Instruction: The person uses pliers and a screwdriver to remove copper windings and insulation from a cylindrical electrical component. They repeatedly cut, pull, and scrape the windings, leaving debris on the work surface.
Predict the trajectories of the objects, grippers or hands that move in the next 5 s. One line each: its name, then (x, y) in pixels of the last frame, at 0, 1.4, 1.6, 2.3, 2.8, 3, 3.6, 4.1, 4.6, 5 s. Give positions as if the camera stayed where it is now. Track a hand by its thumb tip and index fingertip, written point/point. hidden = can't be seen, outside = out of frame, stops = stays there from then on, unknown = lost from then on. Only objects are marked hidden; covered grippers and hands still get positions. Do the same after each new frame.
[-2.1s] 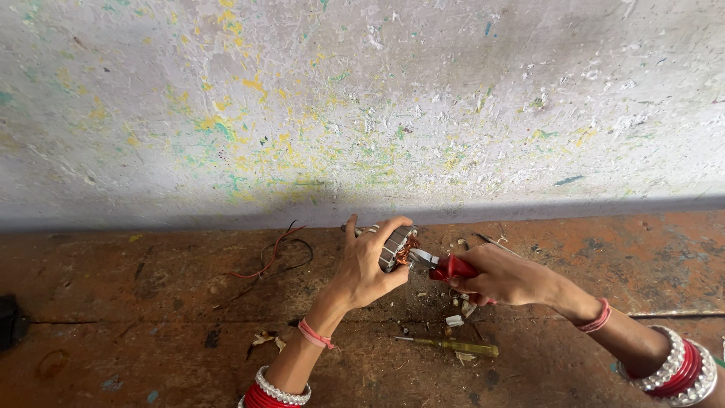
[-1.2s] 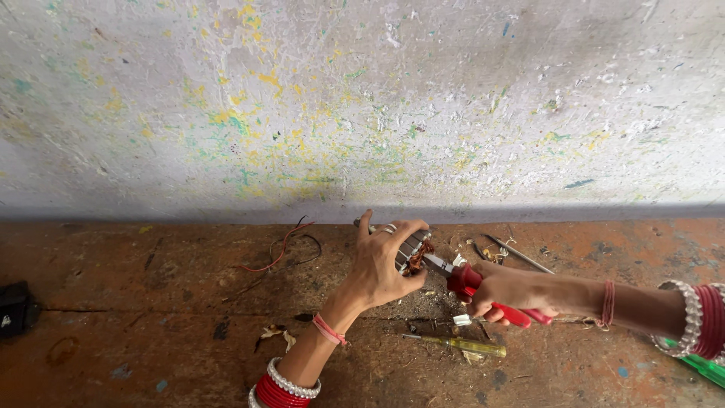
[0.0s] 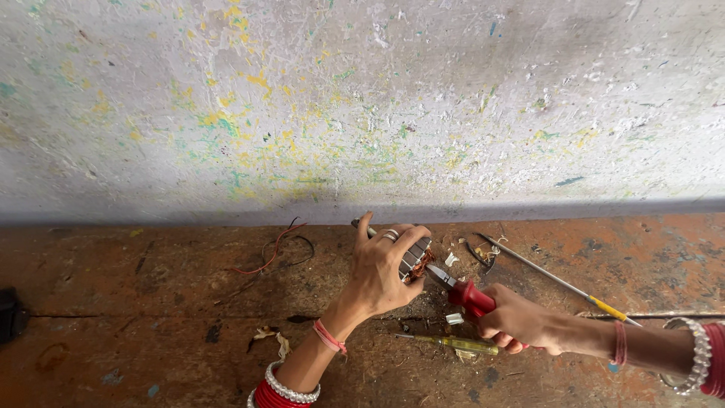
motor stator with copper windings: (413, 257) (405, 239) (410, 241) (412, 244) (407, 244) (407, 240) (406, 235) (407, 236) (406, 240) (402, 241)
red-handled pliers: (470, 297) (474, 301) (474, 301) (474, 301) (474, 301) (474, 301) (467, 300) (468, 301) (482, 284) (461, 278)
left hand: (424, 279)/(426, 236) (406, 248)/(406, 217) (403, 246)/(409, 218) (405, 249)/(416, 232) (411, 255)/(407, 245) (412, 255)/(412, 243) (414, 253)/(404, 249) (411, 248)/(405, 240) (416, 249)/(408, 219) (411, 251)/(404, 218)
right hand: (479, 334)/(483, 331) (428, 262)/(423, 236) (426, 263)/(427, 235) (442, 242)/(435, 233) (423, 259)/(423, 235) (434, 256)/(422, 243) (478, 316)/(454, 281) (484, 323)/(460, 276) (489, 289)/(491, 278) (468, 290)/(477, 311)

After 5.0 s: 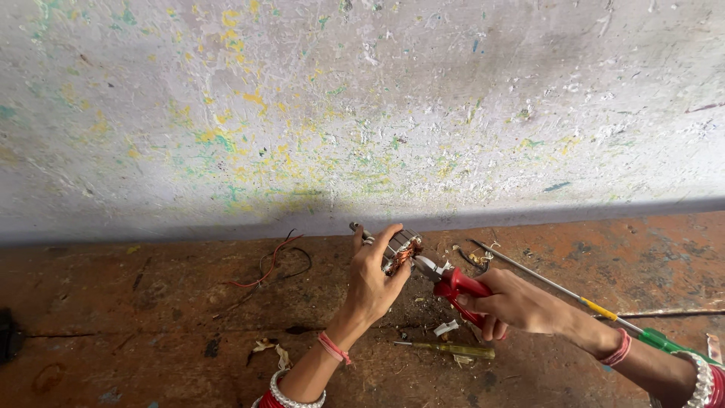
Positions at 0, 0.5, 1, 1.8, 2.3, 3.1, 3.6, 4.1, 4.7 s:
red-handled pliers: (459, 286) (460, 284) (468, 296) (471, 288) (485, 289) stops
left hand: (409, 260)/(401, 228) (414, 268)/(403, 230) (418, 275)/(413, 235) (413, 258)/(400, 235) (412, 263)/(404, 227) (415, 268)/(408, 232) (420, 259)/(403, 233) (416, 257)/(400, 233) (423, 273)/(405, 230)
right hand: (466, 297)/(475, 317) (461, 300)/(474, 318) (471, 327)/(470, 312) (468, 311)/(475, 280) (427, 264)/(424, 242) (429, 253)/(428, 241) (438, 255)/(428, 245) (434, 260)/(426, 246) (419, 259)/(426, 245)

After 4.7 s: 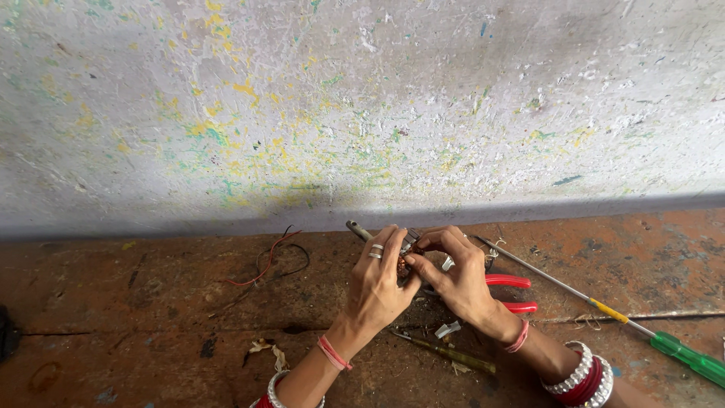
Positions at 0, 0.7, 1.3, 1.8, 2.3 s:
left hand: (417, 273)/(398, 229) (415, 265)/(402, 233) (401, 256)/(397, 231) stops
right hand: (412, 259)/(420, 244) (427, 245)/(425, 248) (424, 248)/(422, 248) (411, 269)/(417, 254) (413, 261)/(410, 246)

